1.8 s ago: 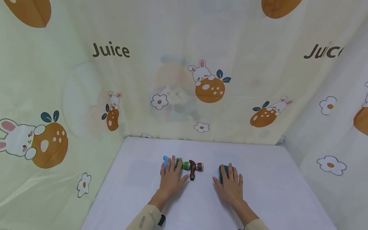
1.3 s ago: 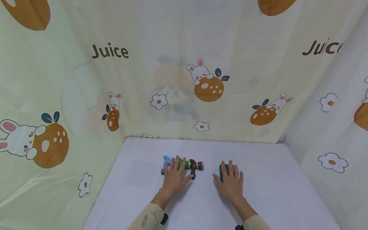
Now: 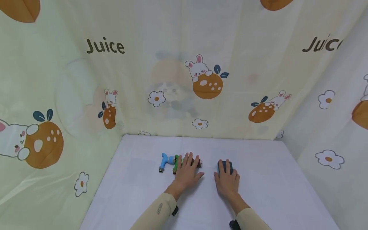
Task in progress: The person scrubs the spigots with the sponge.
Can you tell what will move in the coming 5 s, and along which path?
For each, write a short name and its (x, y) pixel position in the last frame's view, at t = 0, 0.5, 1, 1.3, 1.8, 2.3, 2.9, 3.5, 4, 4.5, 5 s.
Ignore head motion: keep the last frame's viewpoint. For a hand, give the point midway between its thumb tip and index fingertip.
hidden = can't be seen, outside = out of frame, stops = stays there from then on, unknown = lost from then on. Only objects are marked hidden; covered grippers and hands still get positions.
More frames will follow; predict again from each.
brown plastic spigot: (195, 164) (195, 164) (199, 168) (201, 170) (197, 162) (190, 159) (190, 160) (194, 160) (190, 159) (184, 157) (188, 159)
blue scrub sponge: (225, 168) (222, 165) (220, 164) (217, 163) (209, 160) (201, 162) (198, 158) (199, 156) (206, 162) (195, 161) (196, 156)
left hand: (206, 162) (208, 166) (210, 169) (209, 169) (204, 157) (199, 156) (201, 157) (202, 158) (195, 158) (196, 158) (199, 158)
right hand: (223, 164) (220, 161) (219, 161) (218, 160) (214, 157) (206, 158) (203, 155) (207, 152) (211, 155) (198, 160) (201, 151)

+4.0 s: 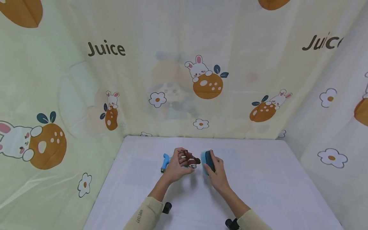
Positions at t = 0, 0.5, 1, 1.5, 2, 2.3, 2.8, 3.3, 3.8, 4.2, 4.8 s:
brown plastic spigot: (191, 158) (185, 157) (189, 159) (192, 160) (194, 159) (193, 156) (185, 152) (184, 151) (186, 153) (187, 155) (183, 155)
blue scrub sponge: (207, 162) (196, 161) (197, 156) (198, 157) (206, 157) (208, 160) (201, 158) stops
left hand: (196, 158) (197, 158) (200, 158) (200, 160) (199, 158) (198, 155) (191, 150) (191, 149) (193, 150) (195, 153) (190, 150)
right hand: (212, 155) (199, 159) (202, 151) (207, 153) (210, 153) (215, 156) (208, 156) (200, 157) (202, 156) (204, 159) (204, 158)

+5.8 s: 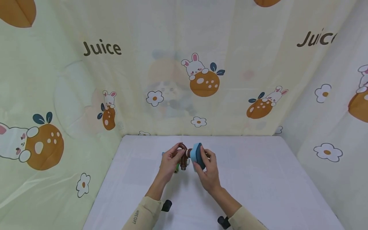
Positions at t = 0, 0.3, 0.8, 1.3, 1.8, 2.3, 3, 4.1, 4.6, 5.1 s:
brown plastic spigot: (184, 155) (185, 155) (188, 156) (191, 159) (181, 158) (183, 155) (182, 161) (187, 163) (190, 164) (188, 158)
left hand: (190, 146) (191, 146) (195, 150) (199, 155) (189, 150) (189, 147) (192, 149) (196, 155) (196, 155) (193, 151)
right hand: (203, 154) (205, 150) (207, 147) (208, 148) (199, 158) (197, 161) (195, 161) (200, 151) (203, 147) (207, 147)

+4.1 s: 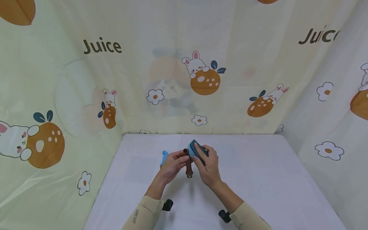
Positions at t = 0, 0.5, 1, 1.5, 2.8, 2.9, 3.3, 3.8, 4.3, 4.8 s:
brown plastic spigot: (188, 162) (191, 162) (188, 157) (189, 159) (184, 154) (183, 153) (182, 153) (179, 150) stops
blue scrub sponge: (198, 151) (199, 149) (203, 152) (195, 156) (195, 159) (194, 161) (195, 166) (195, 167) (190, 167) (191, 165)
left hand: (196, 154) (197, 153) (193, 150) (193, 150) (190, 147) (189, 146) (188, 145) (184, 142) stops
right hand: (200, 150) (203, 146) (208, 146) (201, 151) (198, 152) (196, 155) (196, 159) (197, 161) (192, 168) (192, 166)

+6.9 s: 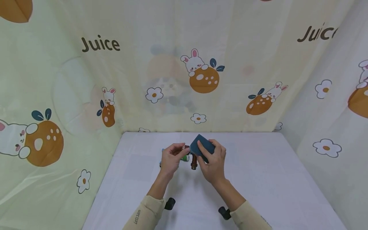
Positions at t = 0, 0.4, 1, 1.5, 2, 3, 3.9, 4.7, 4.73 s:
left hand: (193, 146) (195, 148) (194, 146) (190, 144) (195, 144) (198, 149) (196, 148) (199, 152) (199, 153)
right hand: (203, 147) (206, 144) (213, 141) (203, 148) (205, 147) (210, 146) (202, 152) (205, 145) (205, 145)

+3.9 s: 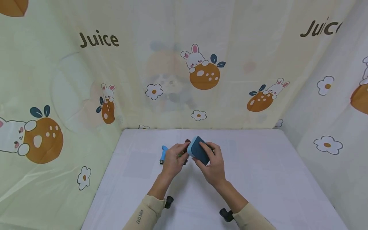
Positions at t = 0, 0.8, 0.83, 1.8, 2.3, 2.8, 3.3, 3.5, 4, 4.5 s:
brown plastic spigot: (187, 148) (192, 149) (192, 150) (193, 153) (185, 151) (185, 152) (186, 149) (187, 148) (190, 149) (196, 153)
blue scrub sponge: (198, 150) (202, 146) (202, 146) (204, 147) (199, 154) (194, 153) (196, 149) (197, 148) (200, 146) (204, 143)
left hand: (196, 146) (199, 150) (199, 150) (199, 151) (195, 147) (196, 147) (196, 146) (197, 146) (200, 147) (203, 152)
right hand: (202, 150) (205, 142) (205, 142) (210, 142) (202, 153) (198, 153) (199, 151) (200, 149) (204, 144) (210, 140)

